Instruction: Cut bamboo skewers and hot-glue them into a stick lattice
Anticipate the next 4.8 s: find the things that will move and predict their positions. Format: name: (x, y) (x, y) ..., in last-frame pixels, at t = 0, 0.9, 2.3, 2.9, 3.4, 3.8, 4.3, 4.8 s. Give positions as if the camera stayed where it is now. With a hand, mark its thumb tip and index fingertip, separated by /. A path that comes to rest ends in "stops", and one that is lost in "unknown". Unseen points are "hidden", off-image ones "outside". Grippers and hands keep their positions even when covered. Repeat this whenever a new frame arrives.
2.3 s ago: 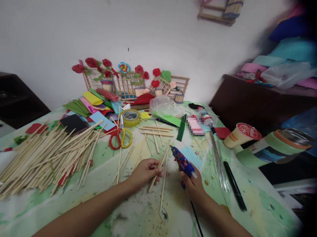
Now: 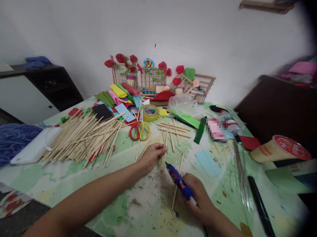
blue hot glue gun: (179, 182) (177, 185) (198, 162) (202, 167) stops
pair of cut bamboo sticks: (165, 146) (162, 146) (165, 147) (167, 151) stops
left hand: (169, 148)/(167, 149) (166, 146)/(164, 147) (169, 147)/(167, 149) (172, 151)/(169, 152) (173, 153)/(173, 153) (172, 154)/(170, 154) stops
right hand: (181, 193)/(183, 195) (179, 196)/(182, 198) (197, 169)/(206, 165) (169, 156)/(168, 163) (169, 159)/(170, 162) stops

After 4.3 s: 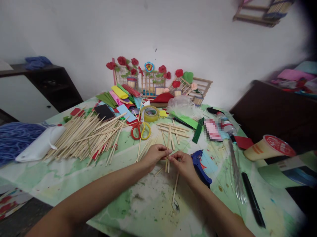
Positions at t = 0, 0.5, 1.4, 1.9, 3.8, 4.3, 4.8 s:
pair of cut bamboo sticks: (168, 149) (169, 150) (169, 150) (169, 143) (170, 145) (169, 149) (173, 144)
left hand: (173, 151)/(169, 152) (174, 152)/(170, 153) (174, 153)/(170, 153) (169, 146)/(166, 147) outside unknown
right hand: (170, 157)/(170, 160) (169, 157)/(170, 161) (169, 158)/(170, 161) (171, 155)/(171, 159) (168, 146)/(170, 149) (167, 150)/(169, 153) (173, 144)/(174, 148)

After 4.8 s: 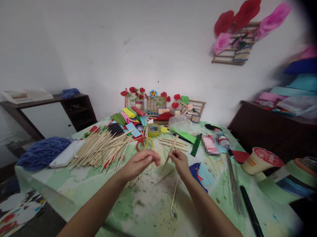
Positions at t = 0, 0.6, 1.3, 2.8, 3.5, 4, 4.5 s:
translucent drinking straw: hidden hidden hidden (294, 138) (276, 143) (261, 146) (261, 146)
right hand: (170, 154)/(171, 157) (169, 155)/(169, 157) (178, 153)/(176, 151) (285, 145)/(286, 143) (268, 148)/(275, 145) unknown

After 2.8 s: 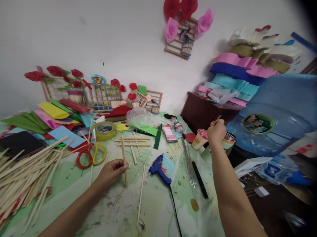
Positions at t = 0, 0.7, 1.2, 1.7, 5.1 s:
pair of cut bamboo sticks: (124, 162) (125, 162) (126, 163) (127, 161) (92, 165)
translucent drinking straw: (218, 119) (211, 125) (205, 131) stops
left hand: (130, 166)/(127, 168) (130, 167)/(128, 169) (130, 167)/(129, 169) (130, 167)/(128, 169) (103, 161)/(104, 165)
right hand: (214, 125)/(214, 123) (206, 129)/(209, 126) unknown

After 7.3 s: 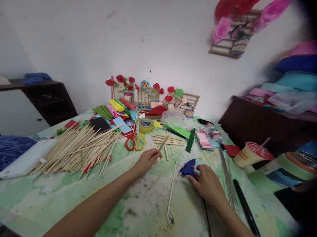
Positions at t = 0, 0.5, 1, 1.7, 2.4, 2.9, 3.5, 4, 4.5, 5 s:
blue hot glue gun: (190, 169) (196, 170) (197, 175) (197, 171) (198, 166) stops
pair of cut bamboo sticks: (160, 148) (163, 161) (164, 164) (168, 170) (171, 174) stops
left hand: (161, 152)/(162, 155) (167, 159)/(166, 160) (167, 163)/(167, 163) (172, 170)/(171, 171) (176, 177)/(175, 177) stops
right hand: (188, 175)/(195, 172) (194, 176)/(196, 175) (178, 188)/(180, 179) (187, 187)/(182, 177) (194, 176)/(187, 176) (194, 173)/(188, 179) stops

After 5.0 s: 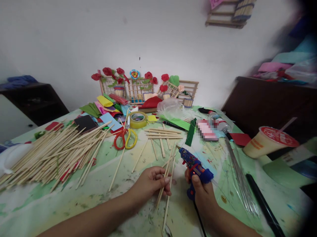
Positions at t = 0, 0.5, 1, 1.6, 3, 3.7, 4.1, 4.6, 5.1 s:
blue hot glue gun: (195, 166) (192, 169) (197, 167) (198, 165) (194, 170) (188, 177) (180, 184) (176, 189) (175, 191)
pair of cut bamboo sticks: (166, 175) (165, 172) (166, 176) (166, 176) (165, 177) (152, 152) stops
left hand: (171, 178)/(171, 178) (172, 176)/(171, 175) (172, 178)/(172, 178) (172, 179)/(173, 180) (171, 177)/(171, 178) (156, 156)/(157, 157) (154, 153)/(156, 153) stops
right hand: (193, 174)/(188, 180) (190, 178)/(187, 183) (196, 175)/(189, 179) (197, 173)/(191, 178) (189, 180)/(189, 184) (185, 188)/(180, 185) (177, 198)/(175, 193) (174, 202)/(176, 200) (173, 205)/(178, 203)

